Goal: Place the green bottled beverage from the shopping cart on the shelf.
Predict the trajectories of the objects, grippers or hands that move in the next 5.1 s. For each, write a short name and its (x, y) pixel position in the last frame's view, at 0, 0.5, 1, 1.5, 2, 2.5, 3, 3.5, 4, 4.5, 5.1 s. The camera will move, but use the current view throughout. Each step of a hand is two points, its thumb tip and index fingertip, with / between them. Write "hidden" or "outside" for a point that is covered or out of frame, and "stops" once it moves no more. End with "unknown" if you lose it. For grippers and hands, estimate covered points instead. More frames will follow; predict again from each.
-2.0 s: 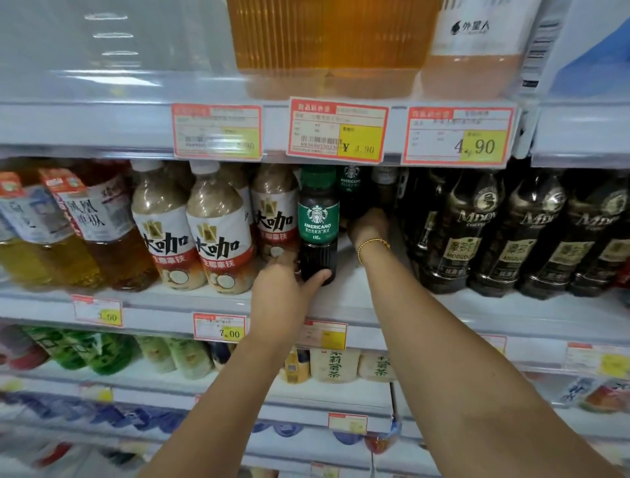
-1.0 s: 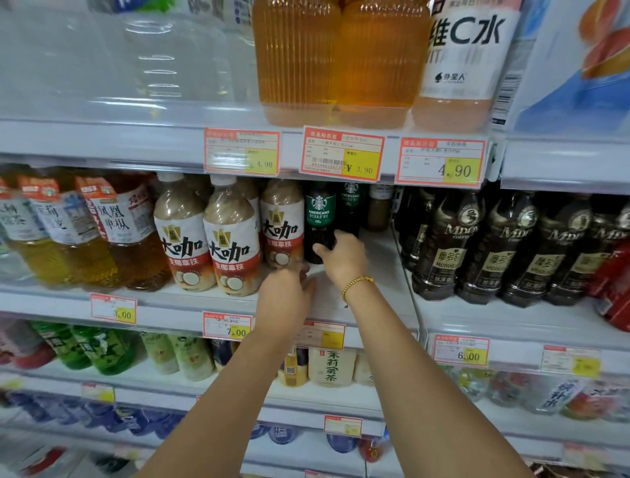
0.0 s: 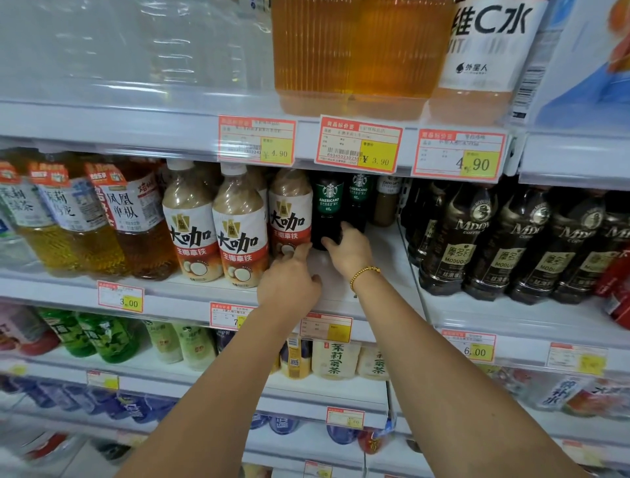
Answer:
green-label Starbucks coffee bottle: hidden outside outside outside outside outside outside (226, 476) (292, 298) (327, 256) (330, 245)
green-label Starbucks coffee bottle: hidden hidden outside outside outside outside outside outside (489, 324) (410, 272) (373, 245)
left hand: (312, 271)/(308, 238) (266, 346)/(264, 367) outside outside outside outside outside outside (339, 318)/(300, 270) (344, 280)/(326, 223) (340, 265)/(328, 230)
right hand: (324, 238)/(337, 228) (308, 314)/(323, 333) outside outside outside outside outside outside/(332, 471) (486, 344)/(540, 303) (393, 265)/(401, 225) (347, 258)/(370, 240)

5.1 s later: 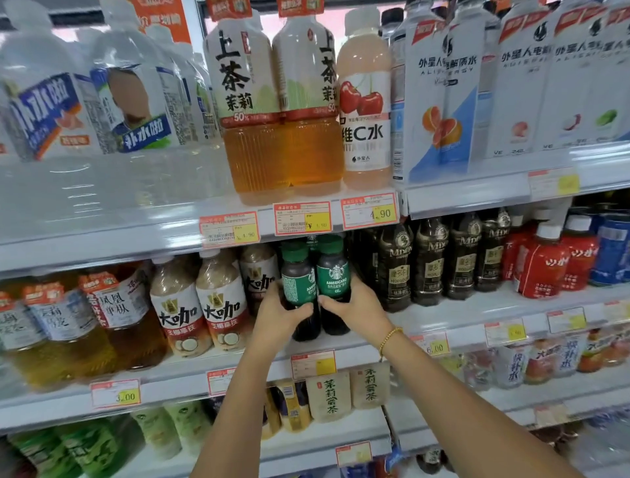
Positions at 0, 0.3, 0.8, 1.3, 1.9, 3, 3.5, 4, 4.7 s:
green-label Starbucks coffee bottle: (300, 292) (299, 290) (287, 291) (292, 290) (297, 278) (293, 272) stops
green-label Starbucks coffee bottle: (334, 284) (336, 276) (319, 255) stops
left hand: (312, 306)/(295, 281) (316, 313)/(285, 295) (301, 312)/(273, 305) (302, 320)/(282, 305) (292, 340)/(290, 336) (259, 391)/(254, 423) outside outside outside
right hand: (317, 299)/(331, 280) (322, 298)/(342, 287) (312, 281)/(331, 270) (312, 310)/(309, 286) (296, 313)/(305, 297) (297, 338)/(313, 350) outside outside outside

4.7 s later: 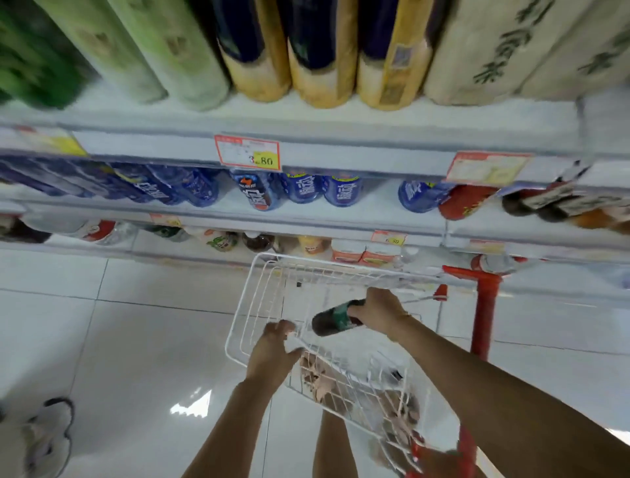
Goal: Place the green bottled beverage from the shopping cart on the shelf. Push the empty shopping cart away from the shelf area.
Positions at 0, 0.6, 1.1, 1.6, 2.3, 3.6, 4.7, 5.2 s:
green-label Starbucks coffee bottle: (341, 317) outside hidden hidden hidden hidden hidden hidden
white wire shopping cart with red handle: (345, 340) (345, 340) (345, 340) (345, 340) (345, 340) (348, 341) outside outside
left hand: (303, 348)/(296, 324) (629, 364)/(626, 246) unknown

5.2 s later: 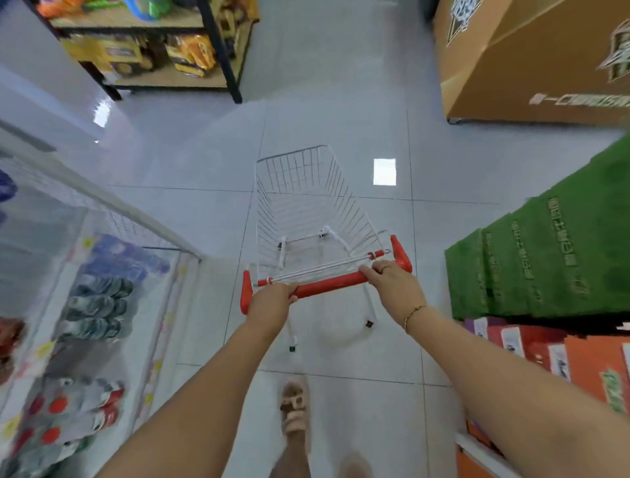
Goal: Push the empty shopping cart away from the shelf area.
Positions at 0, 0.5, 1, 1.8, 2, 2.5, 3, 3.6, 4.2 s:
white wire shopping cart with red handle: (310, 222) (415, 69) (536, 2) outside outside outside outside outside outside
left hand: (295, 292)/(299, 284) (347, 144)/(356, 149) (440, 67)/(434, 72) (624, 50)/(618, 55) outside outside outside outside outside
right hand: (381, 284)/(362, 263) (429, 167)/(419, 150) (486, 96)/(485, 90) outside outside outside outside outside outside

